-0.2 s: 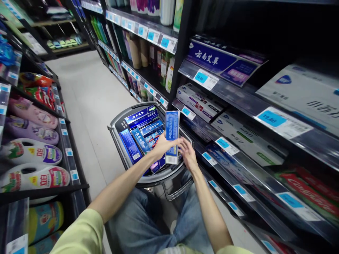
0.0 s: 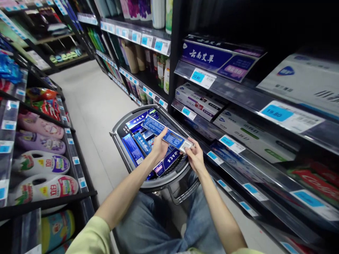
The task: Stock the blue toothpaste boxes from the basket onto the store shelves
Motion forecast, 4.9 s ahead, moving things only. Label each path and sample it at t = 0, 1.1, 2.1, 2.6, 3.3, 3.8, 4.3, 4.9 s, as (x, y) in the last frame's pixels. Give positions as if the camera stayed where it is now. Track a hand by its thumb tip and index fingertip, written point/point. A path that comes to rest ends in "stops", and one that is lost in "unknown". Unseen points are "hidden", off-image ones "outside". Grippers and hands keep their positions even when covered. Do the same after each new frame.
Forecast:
light blue toothpaste box: (167, 135) (175, 135) (174, 135) (175, 134) (175, 134) (174, 136) (178, 134) (181, 132)
left hand: (168, 127)/(168, 129) (163, 125)/(169, 125) (162, 125)/(169, 124) (163, 125)/(169, 124) (163, 126)/(169, 125) (170, 129)/(169, 129) (171, 139)/(165, 121) (180, 146)/(179, 131)
right hand: (186, 148)/(188, 138) (199, 142)/(195, 139) (199, 142)/(195, 139) (198, 143)/(195, 139) (198, 143)/(195, 139) (195, 144)/(194, 138) (198, 142)/(197, 140) (204, 141)/(196, 140)

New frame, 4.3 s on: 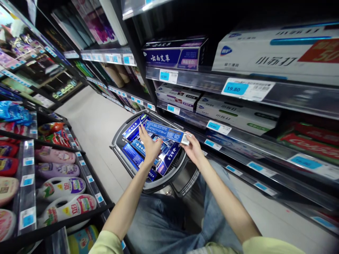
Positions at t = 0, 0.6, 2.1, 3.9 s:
light blue toothpaste box: (166, 133) (167, 130) (173, 151) (163, 152)
left hand: (161, 138)/(150, 124) (169, 143)/(165, 130) (171, 152)/(177, 149) (140, 130)/(150, 133)
right hand: (186, 135)/(187, 133) (191, 133)/(185, 134) (184, 140)/(183, 140) (182, 145)/(183, 142)

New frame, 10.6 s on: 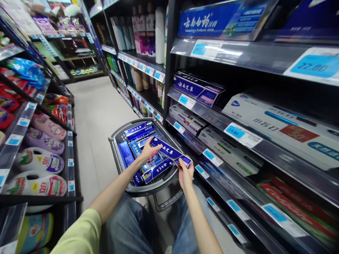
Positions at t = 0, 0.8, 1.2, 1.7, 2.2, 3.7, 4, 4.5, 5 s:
dark blue toothpaste box with pink label: (171, 152) (165, 156) (163, 155) (163, 156) (162, 154) (154, 125) (155, 125) (153, 134) (158, 123)
left hand: (162, 145)/(157, 135) (155, 156)/(155, 144) (155, 154)/(158, 147) (158, 163)/(164, 155) (160, 162)/(166, 156) (155, 131)/(157, 122) (154, 128)/(160, 125) (157, 133)/(165, 135) (144, 126)/(151, 121)
right hand: (181, 159)/(186, 156) (179, 159)/(185, 157) (177, 160)/(184, 158) (174, 161)/(181, 159) (175, 159)/(179, 159) (165, 137)/(169, 130) (163, 141)/(168, 135) (165, 132)/(168, 135) (176, 128)/(176, 130)

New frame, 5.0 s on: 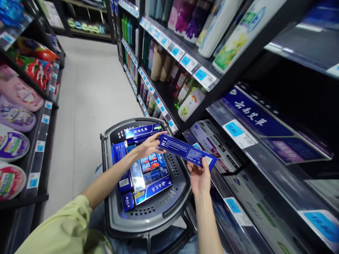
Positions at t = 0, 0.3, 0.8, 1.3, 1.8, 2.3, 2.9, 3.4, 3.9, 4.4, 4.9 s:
dark blue toothpaste box with pink label: (188, 151) (186, 150) (184, 149) (175, 171) (177, 160) (165, 140) (164, 144) (170, 153) outside (279, 107) (277, 104)
left hand: (160, 141)/(167, 133) (161, 143)/(165, 130) (164, 154)/(167, 129) (169, 165)/(181, 157) (167, 158)/(176, 152) (171, 152)/(168, 140) (159, 138)/(167, 138) (162, 146)/(175, 147) (170, 156)/(179, 161) (172, 159)/(180, 164) (170, 157)/(178, 160)
right hand: (203, 157)/(198, 157) (200, 156)/(195, 155) (200, 153)/(191, 155) (179, 155)/(171, 161) (186, 158)/(180, 156) (173, 163)/(179, 148) (176, 159)/(179, 152) (177, 177)/(185, 165) unknown

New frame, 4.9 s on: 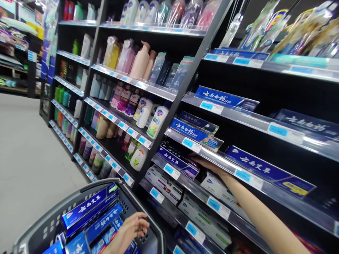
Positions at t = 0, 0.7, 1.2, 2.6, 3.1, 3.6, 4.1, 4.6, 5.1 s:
light blue toothpaste box: (78, 246) (78, 246) (78, 246) outside (106, 249) (135, 205) (133, 203) (122, 210) (117, 214)
left hand: (139, 218)/(146, 217) (139, 217)/(146, 217) (128, 213)/(129, 210) (121, 239)/(117, 233) (120, 219)/(113, 230) (114, 195)/(116, 196) (116, 202)/(114, 191) (106, 193)/(110, 192) (110, 202)/(114, 188)

